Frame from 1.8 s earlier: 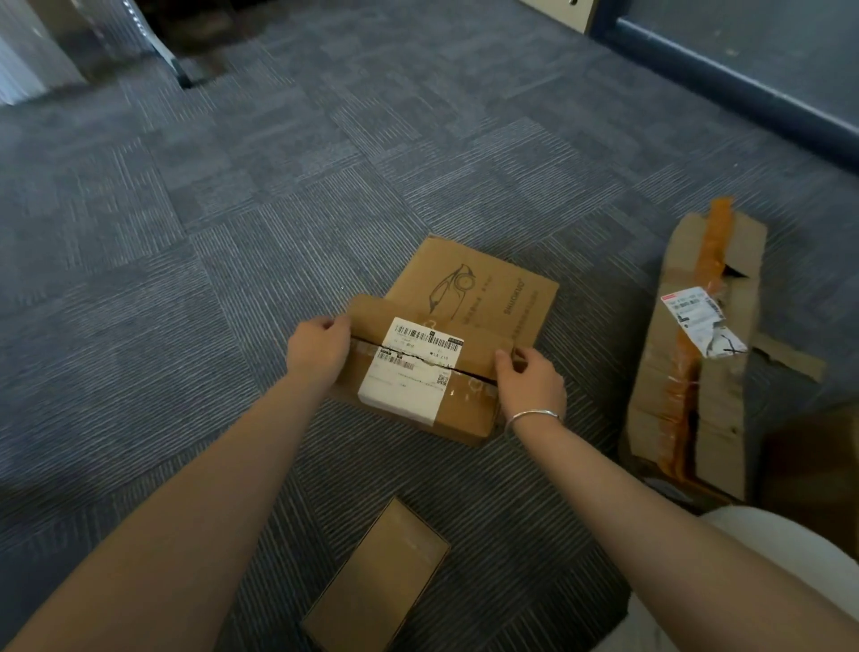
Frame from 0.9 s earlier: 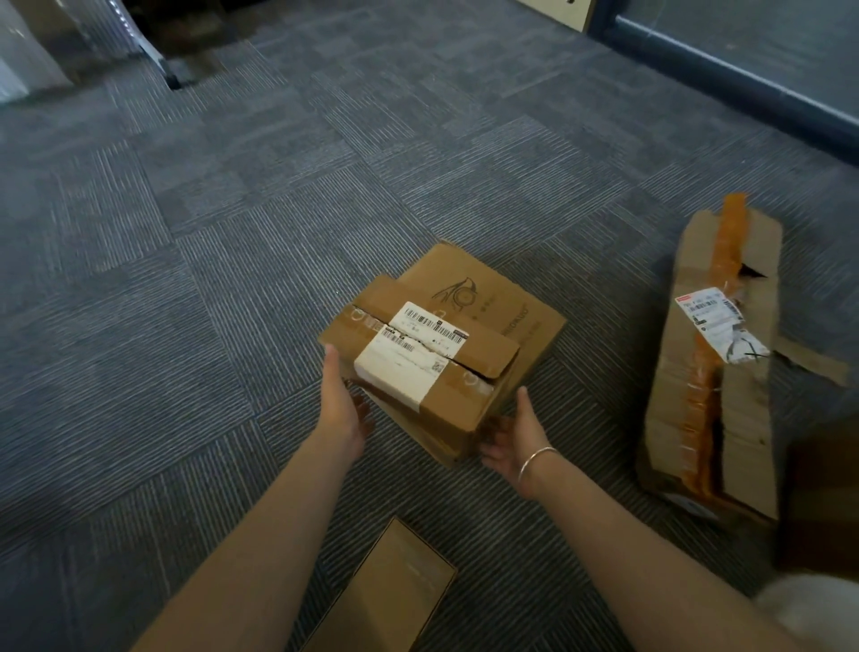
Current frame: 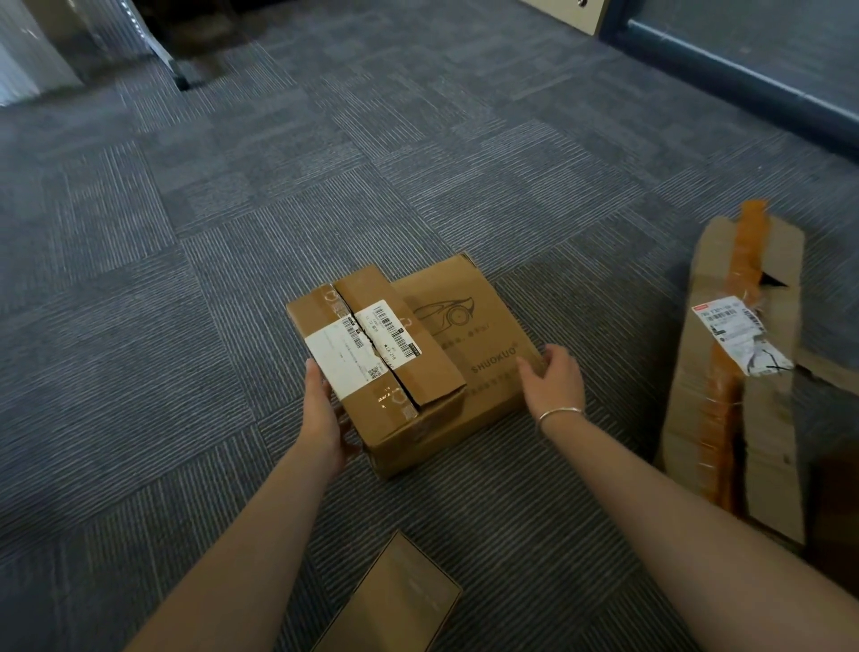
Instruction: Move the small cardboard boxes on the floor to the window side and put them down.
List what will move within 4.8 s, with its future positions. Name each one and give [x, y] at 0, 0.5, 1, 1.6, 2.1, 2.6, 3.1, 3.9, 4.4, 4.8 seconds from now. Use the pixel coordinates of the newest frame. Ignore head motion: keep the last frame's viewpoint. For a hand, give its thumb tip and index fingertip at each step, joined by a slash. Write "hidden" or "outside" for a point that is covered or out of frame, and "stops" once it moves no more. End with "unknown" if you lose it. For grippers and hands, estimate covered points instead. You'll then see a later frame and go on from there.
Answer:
taped cardboard box with white label: [376, 356] [404, 364] [401, 373] [397, 376] [397, 376] [397, 376] [397, 376] [397, 376] [401, 369] [392, 372]
wide flat printed cardboard box: [436, 360] [444, 375] [436, 384] stops
slim brown cardboard box: [392, 602] [392, 602] [392, 602] [392, 602] [392, 602] [396, 620] [472, 576] [594, 414] [523, 392] [494, 386]
left hand: [318, 355]/[356, 371] [339, 356]/[374, 367] [307, 415]/[318, 435] [324, 470]/[338, 483] [354, 557]/[354, 558] [375, 597]/[372, 609] [466, 556]/[450, 548] [566, 438]/[555, 397] [437, 386]/[399, 345] [391, 394]/[353, 385]
right hand: [517, 358]/[545, 348] [506, 378]/[542, 391] [507, 389]/[548, 381] [494, 444]/[558, 441] [458, 547]/[505, 549] [431, 601]/[445, 598] [540, 499]/[537, 542] [664, 420]/[633, 429] [570, 405]/[561, 381] [528, 408]/[527, 380]

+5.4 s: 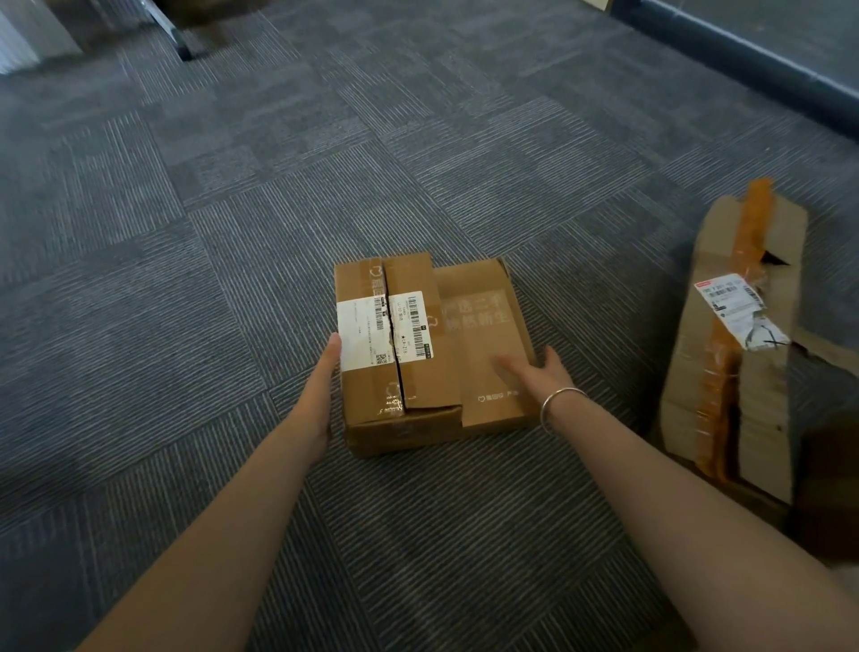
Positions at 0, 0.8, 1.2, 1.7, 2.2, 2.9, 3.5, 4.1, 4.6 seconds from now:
taped cardboard box with white label: [397, 343] [385, 279] outside hidden hidden hidden hidden hidden hidden
wide flat printed cardboard box: [440, 356] [438, 317] outside hidden hidden hidden hidden hidden hidden
slim brown cardboard box: [486, 352] [499, 286] hidden hidden hidden hidden hidden hidden hidden
left hand: [345, 327]/[348, 358] [347, 261]/[366, 301] outside unknown
right hand: [497, 353]/[548, 347] [486, 281]/[540, 296] outside unknown

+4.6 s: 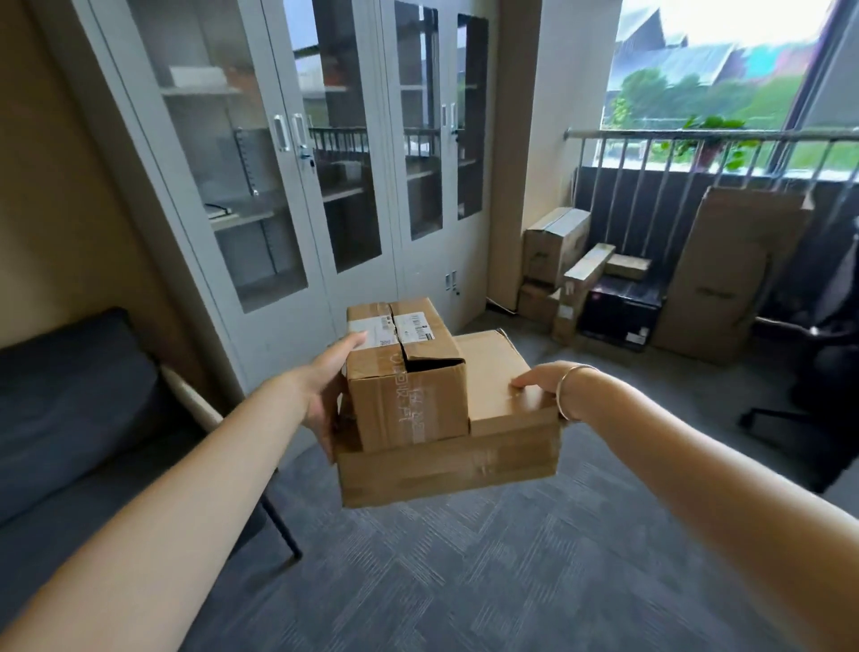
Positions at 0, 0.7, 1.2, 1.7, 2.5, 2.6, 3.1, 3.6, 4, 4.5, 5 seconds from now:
taped cardboard box with white label: [405, 370] [521, 249] [577, 218] [608, 200] [588, 178] [583, 178] [569, 184] [567, 196] [566, 203] [566, 208] [564, 201]
wide flat printed cardboard box: [450, 454] [539, 292] [585, 250] [617, 225] [599, 194] [596, 194] [587, 193] [579, 200] [575, 205] [573, 209] [572, 214]
slim brown cardboard box: [502, 380] [576, 247] [620, 214] [646, 192] [617, 167] [612, 167] [593, 169] [588, 180] [583, 186] [580, 196] [580, 192]
left hand: [374, 331]/[373, 392] [510, 211]/[506, 246] [571, 184]/[560, 216] [605, 173]/[598, 198] [583, 157]/[585, 172] [580, 159]/[584, 172] [571, 165]/[577, 175] [574, 178]/[575, 188] [574, 185]/[573, 195] [574, 188]/[572, 199] [569, 188]/[562, 203]
right hand: [507, 387]/[527, 393] [581, 253]/[595, 261] [623, 220]/[636, 229] [649, 197]/[660, 206] [620, 172]/[626, 178] [614, 172]/[620, 177] [597, 174]/[599, 178] [592, 183]/[590, 186] [588, 190]/[587, 191] [589, 193]/[593, 196] [587, 196]/[593, 200]

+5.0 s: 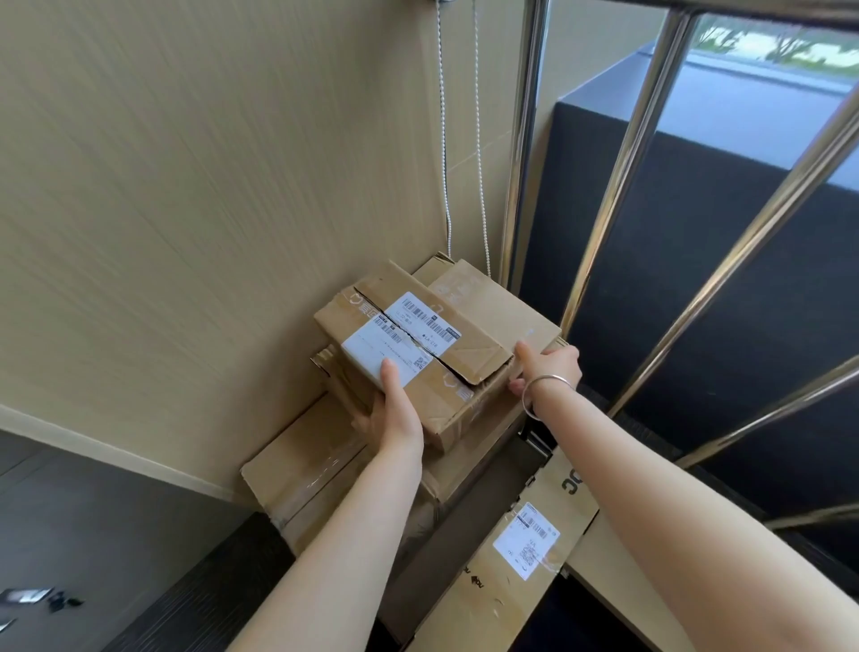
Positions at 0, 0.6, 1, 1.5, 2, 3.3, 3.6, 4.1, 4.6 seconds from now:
taped cardboard box with white label: [411, 350] [400, 333] [408, 334] [396, 336] [396, 336] hidden hidden hidden hidden
slim brown cardboard box: [494, 307] [468, 284] [466, 290] [466, 290] hidden hidden hidden hidden hidden
left hand: [386, 359]/[380, 388] [381, 338]/[398, 358] [344, 343]/[357, 353] [101, 477]/[157, 473] unknown
right hand: [517, 339]/[548, 347] [491, 346]/[498, 328] [494, 298]/[494, 305] [347, 361]/[341, 370] outside unknown

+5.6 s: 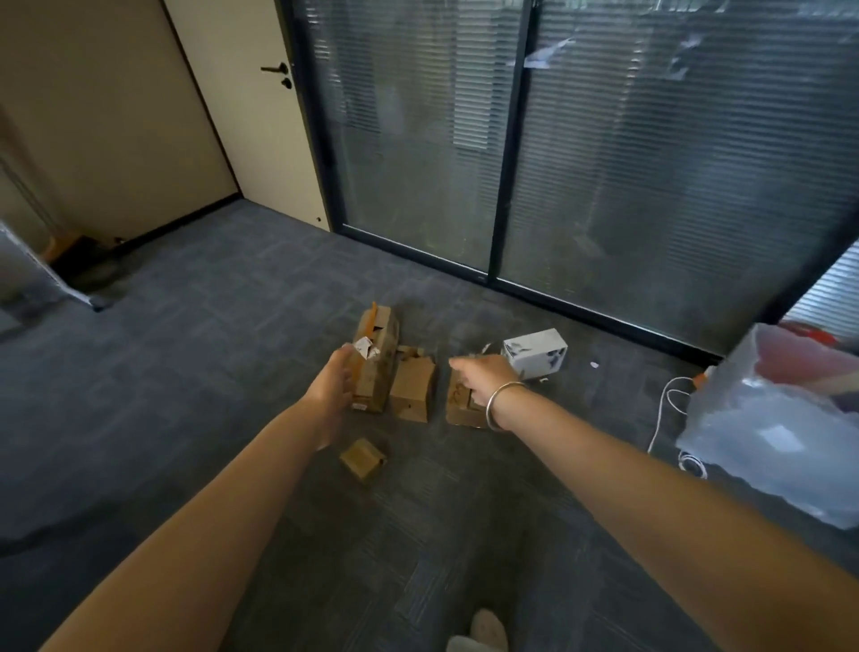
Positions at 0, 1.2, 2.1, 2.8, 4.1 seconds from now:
small cardboard box with loose top flaps: [362, 458] [362, 458] [365, 461] [370, 431] [375, 378]
left hand: [357, 347]/[362, 370] [329, 374]/[330, 391] [368, 441]/[343, 454] [364, 421]/[361, 421] [377, 369]/[372, 374]
right hand: [443, 360]/[455, 368] [350, 368]/[355, 373] [366, 437]/[369, 443] [369, 419]/[373, 425] [389, 359]/[390, 360]

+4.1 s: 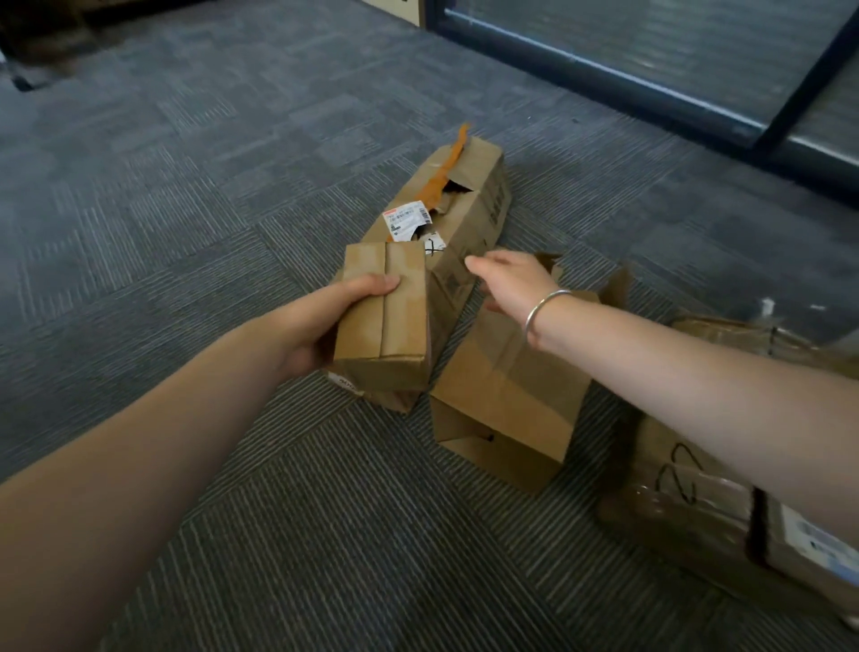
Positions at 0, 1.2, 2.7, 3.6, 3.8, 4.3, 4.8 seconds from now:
small cardboard box with loose top flaps: [384, 316] [506, 333] hidden hidden hidden hidden hidden
plain cardboard box with open end flaps: [517, 383] [513, 396] outside hidden hidden hidden hidden
left hand: [405, 282]/[392, 299] [533, 263]/[513, 309] unknown
right hand: [463, 260]/[469, 267] [559, 301]/[575, 343] unknown

